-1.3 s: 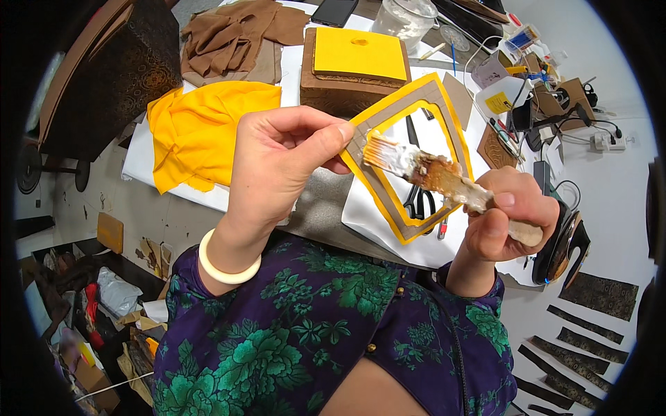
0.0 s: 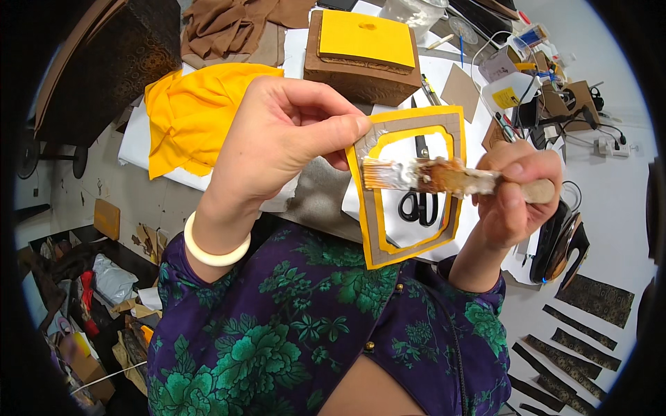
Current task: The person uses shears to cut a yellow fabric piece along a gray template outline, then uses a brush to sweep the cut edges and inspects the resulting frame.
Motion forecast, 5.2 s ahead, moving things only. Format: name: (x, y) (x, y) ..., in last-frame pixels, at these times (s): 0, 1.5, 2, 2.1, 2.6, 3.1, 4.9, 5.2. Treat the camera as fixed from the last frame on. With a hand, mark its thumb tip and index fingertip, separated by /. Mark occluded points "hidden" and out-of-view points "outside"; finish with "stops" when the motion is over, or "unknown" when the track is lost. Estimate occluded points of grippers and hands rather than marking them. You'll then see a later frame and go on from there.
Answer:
yellow fabric frame with gray template: (408, 184) (426, 140) (434, 139) (435, 139) (435, 145) (440, 136) (427, 176) (427, 174)
wooden-handled glue brush: (454, 179) (440, 186) (457, 177) (465, 174) (472, 160) (550, 130) (447, 199) (448, 199)
left hand: (365, 123)/(365, 124) (354, 113)/(361, 111) (361, 121)/(366, 114) (362, 121)/(367, 115) (358, 125)/(363, 120) (349, 129)/(356, 121) (374, 123)/(377, 125) (371, 120)/(375, 122)
right hand: (504, 182)/(513, 168) (456, 225)/(492, 226) (463, 222)/(504, 218) (469, 223)/(512, 220) (486, 206)/(520, 206) (564, 178)/(564, 177) (464, 240)/(496, 237) (459, 234)/(488, 230)

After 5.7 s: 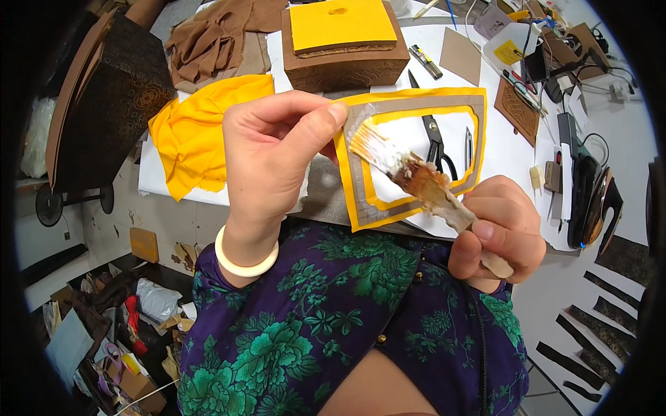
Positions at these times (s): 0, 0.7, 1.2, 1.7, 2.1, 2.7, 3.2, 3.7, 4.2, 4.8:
yellow fabric frame with gray template: (411, 156) (406, 146) (419, 114) (433, 135) (410, 121) (422, 112) (414, 107) (419, 115) (418, 134) (436, 150)
wooden-handled glue brush: (430, 192) (414, 202) (533, 71) (489, 42) (519, 117) (461, 176) (454, 178) (456, 158) (470, 140) (513, 58)
left hand: (337, 110)/(344, 110) (331, 98)/(338, 102) (313, 108)/(322, 105) (372, 136)/(374, 130) (358, 115)/(361, 115) (361, 113)/(367, 110) (355, 111)/(362, 108) (358, 119)/(366, 115) (363, 132)/(367, 128) (374, 151)/(379, 148)
right hand: (457, 231)/(491, 226) (445, 246)/(469, 248) (547, 96)/(551, 96) (492, 54)/(501, 46) (570, 154)/(579, 146) (500, 189)/(516, 183) (493, 190)/(510, 184) (508, 179)/(521, 172) (524, 166)/(531, 154) (532, 82)/(538, 79)

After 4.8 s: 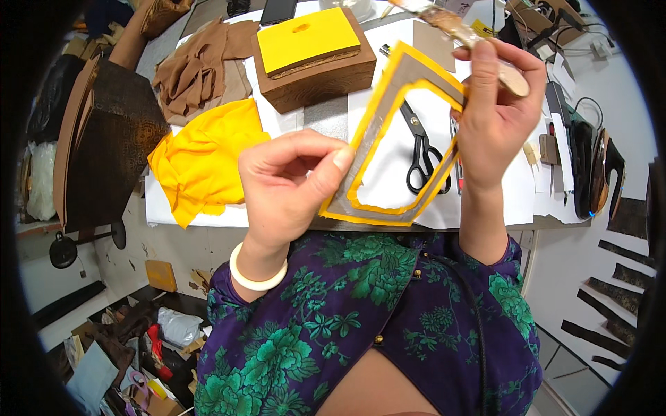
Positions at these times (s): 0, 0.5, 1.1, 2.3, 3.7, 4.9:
yellow fabric frame with gray template: (398, 144) (397, 167) (386, 157) (339, 129) (361, 158) (363, 152)
wooden-handled glue brush: (460, 34) (450, 51) (436, 154) outside (413, 144) (409, 176)
left hand: (340, 156)/(345, 153) (345, 117)/(348, 112) (329, 112)/(334, 108) (289, 104)/(292, 100) (296, 129)/(297, 117) (296, 125)/(297, 113)
right hand: (483, 53)/(493, 49) (462, 67)/(481, 51) (474, 157)/(482, 147) outside (473, 162)/(497, 161) (447, 202)/(476, 194)

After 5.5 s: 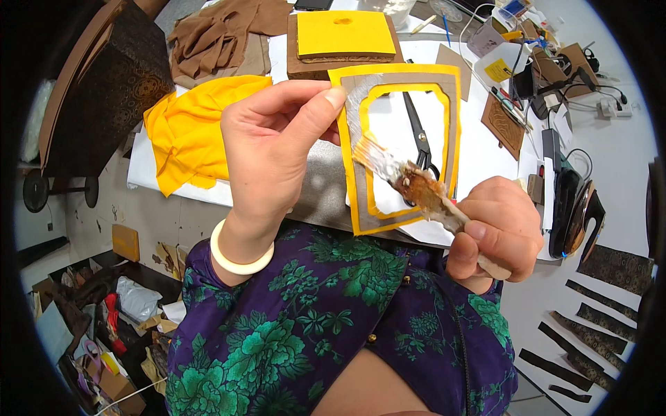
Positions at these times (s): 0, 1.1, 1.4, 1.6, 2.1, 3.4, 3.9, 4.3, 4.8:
yellow fabric frame with gray template: (400, 146) (423, 165) (415, 152) (413, 153) (409, 148) (411, 145) (412, 145) (412, 139) (412, 139)
wooden-handled glue brush: (429, 198) (447, 77) (499, 145) (450, 187) (439, 182) (451, 161) (442, 156) (450, 167) (440, 164)
left hand: (333, 95)/(337, 88) (378, 115)/(379, 114) (354, 97)/(358, 99) (342, 92)/(351, 95) (339, 90)/(344, 90) (351, 98)/(355, 95) (351, 96)/(353, 91) (349, 102)/(350, 91) (344, 103)/(343, 92)
right hand: (458, 235)/(487, 227) (444, 91)/(464, 83) (547, 177)/(553, 166) (496, 197)/(506, 184) (485, 195)/(498, 182) (496, 177)/(505, 175) (474, 180)/(498, 178) (489, 200)/(504, 199) (464, 200)/(492, 201)

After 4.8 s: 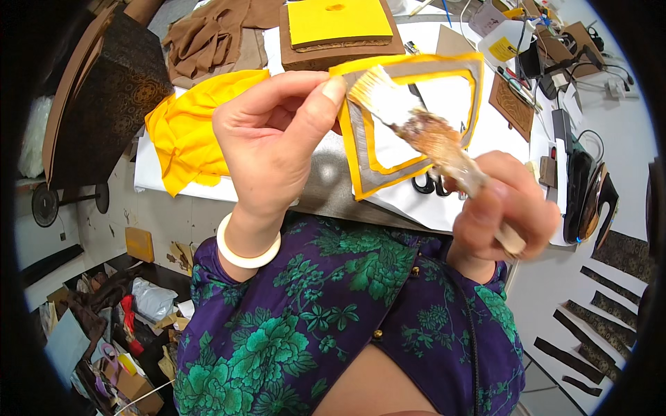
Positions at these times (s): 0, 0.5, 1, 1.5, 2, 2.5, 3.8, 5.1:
yellow fabric frame with gray template: (408, 122) (417, 109) (421, 138) (400, 137) (407, 138) (406, 135) (398, 110) (361, 88)
wooden-handled glue brush: (439, 148) (519, 68) (472, 38) (512, 85) (459, 131) (470, 129) (435, 172) (498, 27)
left hand: (331, 90)/(330, 78) (324, 104)/(324, 94) (377, 118)/(382, 107) (360, 114)/(363, 109) (364, 113)/(368, 109) (361, 113)/(366, 104) (347, 87)/(350, 79) (301, 78)/(306, 75)
right hand: (468, 186)/(499, 186) (537, 87)/(538, 89) (475, 47)/(479, 38) (551, 113)/(547, 102) (494, 146)/(501, 140) (508, 145)/(517, 141) (460, 177)/(474, 172) (512, 39)/(513, 41)

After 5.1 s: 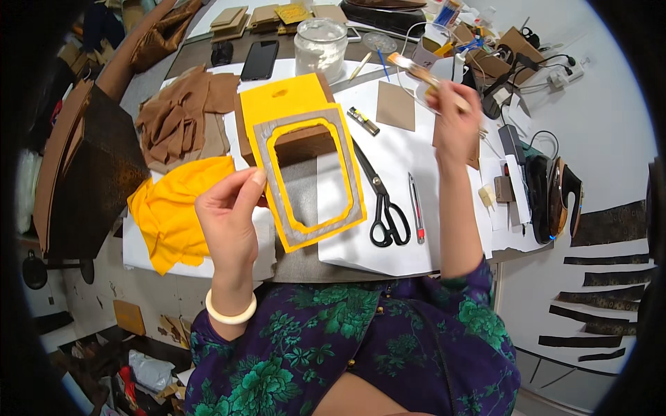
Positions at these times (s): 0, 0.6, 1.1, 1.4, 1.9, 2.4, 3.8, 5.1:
yellow fabric frame with gray template: (309, 176) (294, 182) (355, 201) (400, 226) (426, 251) (425, 242) (422, 261) (406, 241)
left hand: (260, 175)/(264, 170) (246, 186)/(251, 179) (306, 188)/(312, 180) (343, 206)/(351, 200) (372, 230)/(382, 228) (380, 241)/(385, 236) (379, 208)/(378, 215) (369, 201)/(365, 207)
right hand: (442, 88)/(444, 89) (421, 52)/(388, 47) (488, 155)/(468, 168) (424, 170)/(406, 175) (402, 203)/(401, 164) (402, 215)/(405, 169) (398, 237)/(392, 203) (381, 221)/(370, 206)

